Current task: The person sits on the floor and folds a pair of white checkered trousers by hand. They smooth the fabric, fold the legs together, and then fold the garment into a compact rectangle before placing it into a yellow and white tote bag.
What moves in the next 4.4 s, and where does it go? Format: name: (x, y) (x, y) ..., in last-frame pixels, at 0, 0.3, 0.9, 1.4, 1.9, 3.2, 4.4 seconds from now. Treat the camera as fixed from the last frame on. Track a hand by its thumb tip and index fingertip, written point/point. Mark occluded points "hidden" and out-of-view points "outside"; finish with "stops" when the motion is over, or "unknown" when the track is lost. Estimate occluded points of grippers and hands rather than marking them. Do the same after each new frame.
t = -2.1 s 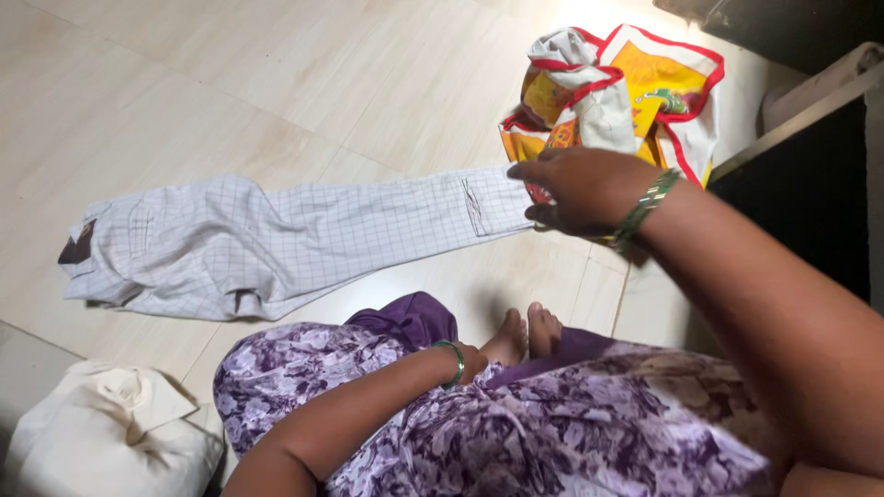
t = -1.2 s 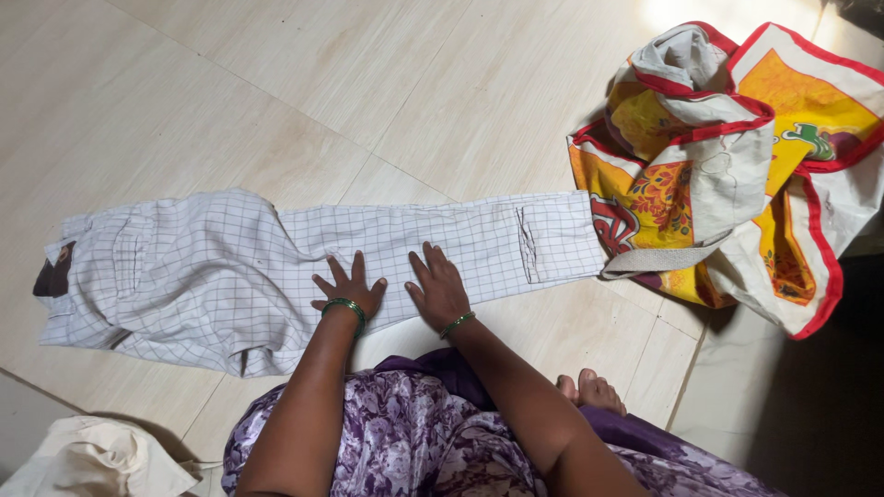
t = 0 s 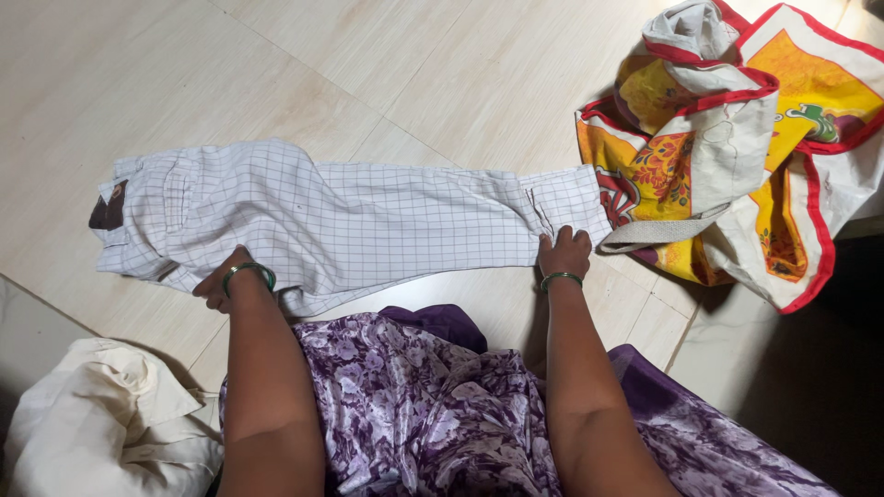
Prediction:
white checkered trousers: (331, 228) (344, 232) (350, 252) (321, 238) (294, 216) (350, 267) (365, 272)
left hand: (244, 248)/(200, 294) (244, 243)/(242, 252) (278, 228)/(227, 215) (347, 230)/(320, 207) (325, 211)/(290, 183) (449, 292)/(445, 256) (475, 367)/(488, 344)
right hand: (541, 238)/(561, 235) (548, 253)/(558, 251) (583, 260)/(591, 266) (523, 250)/(549, 230) (542, 229)/(546, 221) (533, 254)/(538, 246) (578, 266)/(608, 255)

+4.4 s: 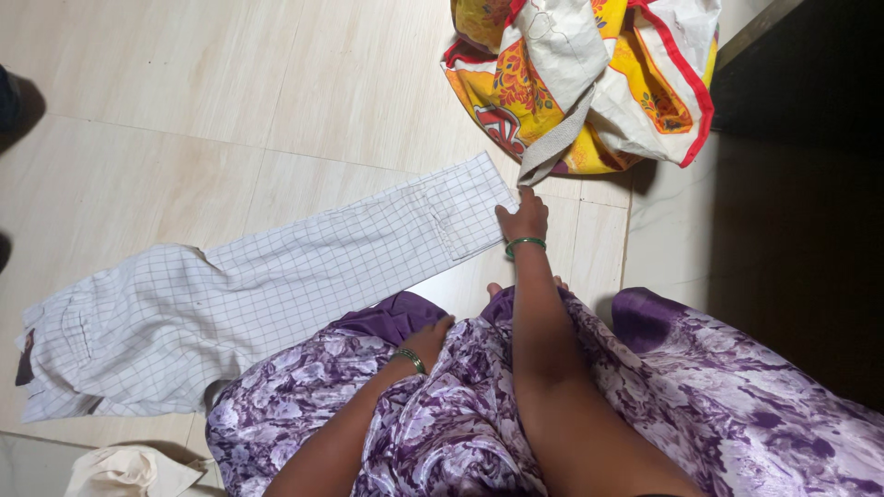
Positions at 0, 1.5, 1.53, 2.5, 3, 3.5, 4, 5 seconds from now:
white checkered trousers: (249, 300) (249, 300) (248, 301) (248, 296) (320, 255) (306, 258) (306, 257) (334, 253)
left hand: (443, 343)/(449, 317) (389, 273)/(381, 270) (392, 273)/(381, 270) (375, 269)/(367, 265) (387, 264)/(382, 256) (376, 257)/(380, 251) (401, 268)/(385, 252) (459, 374)/(465, 335)
right hand: (499, 212)/(523, 191) (398, 235)/(412, 236) (403, 230)/(415, 229) (431, 235)/(459, 215) (497, 169)/(514, 150) (379, 230)/(393, 217) (404, 235)/(404, 206) (448, 240)/(449, 212)

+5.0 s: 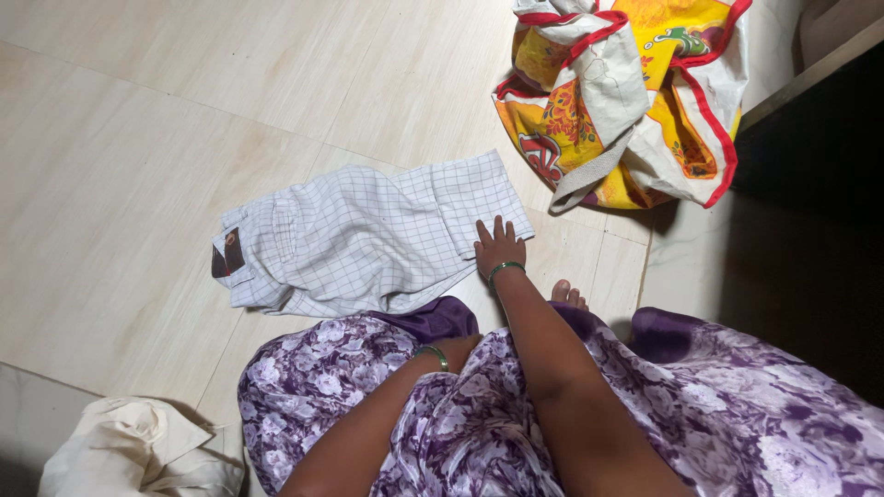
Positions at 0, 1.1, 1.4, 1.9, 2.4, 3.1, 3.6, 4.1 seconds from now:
white checkered trousers: (380, 236) (383, 259) (383, 259) (383, 259) (383, 259) (384, 240) (394, 238) (410, 241)
left hand: (472, 371)/(480, 336) (470, 348)/(472, 338) (391, 362)/(391, 351) (282, 354)/(269, 352) (273, 337)/(274, 329) (347, 246)/(302, 238) (335, 260)/(297, 242) (331, 270)/(295, 257)
right hand: (477, 243)/(479, 219) (437, 298)/(442, 271) (442, 340)/(430, 295) (453, 340)/(428, 319) (451, 353)/(441, 336) (462, 262)/(467, 222) (476, 244)/(464, 226) (543, 186)/(547, 179)

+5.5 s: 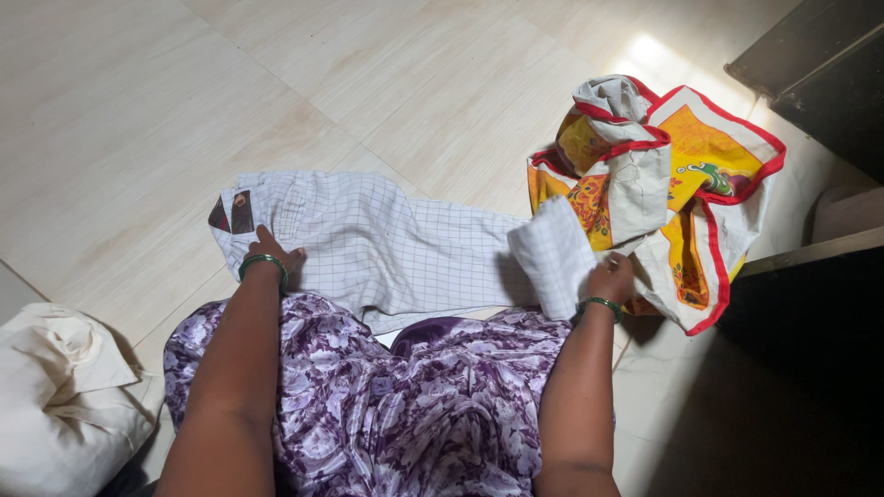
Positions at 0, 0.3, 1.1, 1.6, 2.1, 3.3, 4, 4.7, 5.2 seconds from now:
white checkered trousers: (407, 253) (402, 258) (400, 253) (395, 252) (359, 247) (326, 241) (275, 241) stops
left hand: (304, 253)/(254, 225) (293, 256)/(262, 239) (293, 249)/(263, 241) (268, 247)/(256, 245) (200, 221)/(164, 220) (367, 277)/(368, 256) (314, 251)/(286, 224) (347, 278)/(341, 244) (343, 278)/(338, 240)
right hand: (602, 262)/(612, 252) (530, 262)/(553, 251) (500, 278)/(500, 259) (494, 255)/(493, 232) (574, 252)/(580, 242) (530, 240)/(529, 234) (521, 247)/(532, 241) (490, 268)/(496, 254) (460, 248)/(469, 239)

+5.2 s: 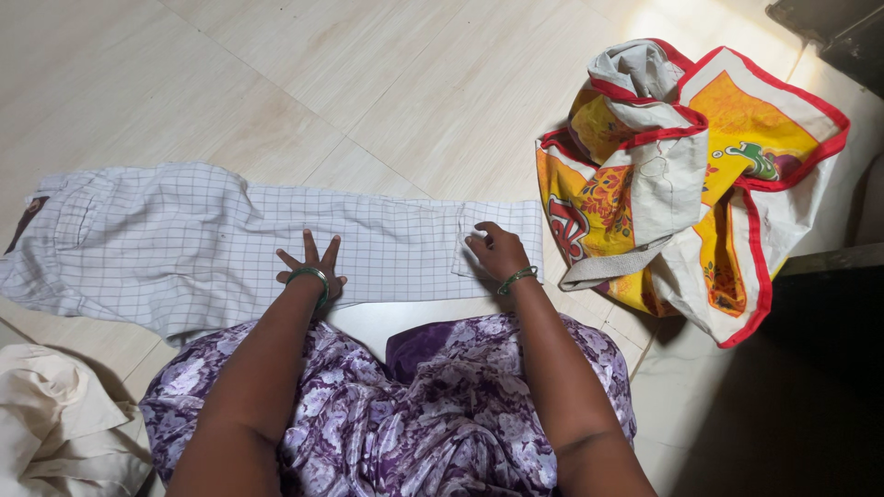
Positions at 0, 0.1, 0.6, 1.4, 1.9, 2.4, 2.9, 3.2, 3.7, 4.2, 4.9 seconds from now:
white checkered trousers: (267, 248) (267, 248) (269, 248) (292, 249) (288, 245) (283, 247) (272, 247) (267, 246) stops
left hand: (345, 279)/(336, 238) (345, 278)/(336, 237) (348, 279)/(337, 237) (374, 282)/(365, 246) (417, 301)/(405, 274) (417, 284)/(406, 262) (406, 260)/(410, 254) (404, 260)/(414, 250) (411, 271)/(398, 260) (418, 267)/(410, 262) (413, 262)/(421, 244)
right hand: (469, 242)/(478, 230) (477, 238)/(486, 229) (521, 239)/(562, 219) (562, 233)/(571, 226) (541, 258)/(562, 222) (522, 246)/(535, 204) (443, 265)/(447, 220) (413, 276)/(421, 234) (437, 255)/(445, 234) (431, 263)/(438, 238) (428, 291)/(426, 234)

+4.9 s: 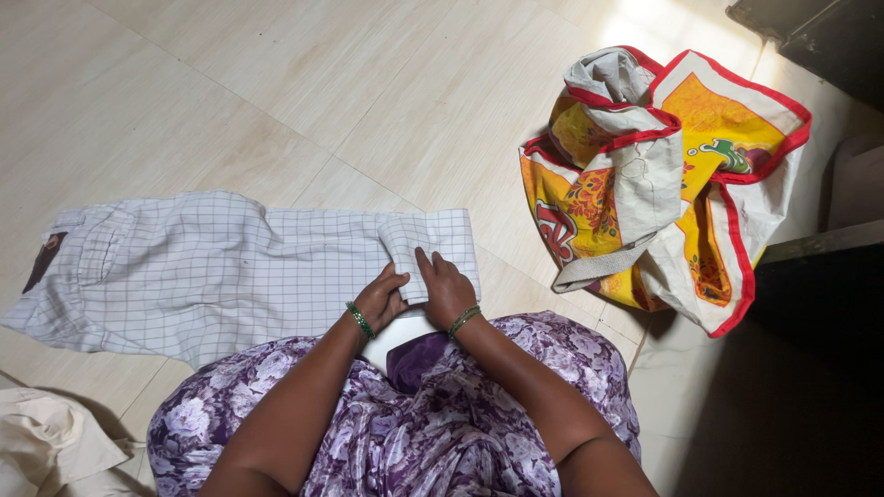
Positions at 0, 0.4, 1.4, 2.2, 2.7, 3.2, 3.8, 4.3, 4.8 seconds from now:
white checkered trousers: (256, 273) (253, 274) (248, 274) (247, 275) (281, 271) (332, 263) (306, 261) stops
left hand: (407, 275)/(413, 256) (385, 271)/(395, 256) (379, 286)/(358, 251) (385, 296)/(359, 257) (408, 288)/(390, 249) (419, 279)/(414, 257) (365, 246)/(376, 257) (379, 272)/(363, 262) (378, 277)/(351, 251)
right hand: (423, 302)/(418, 247) (415, 301)/(402, 262) (438, 270)/(457, 233) (443, 260)/(472, 230) (475, 252)/(486, 237) (502, 245)/(518, 223) (395, 293)/(393, 264) (429, 259)/(440, 229) (418, 280)/(418, 247)

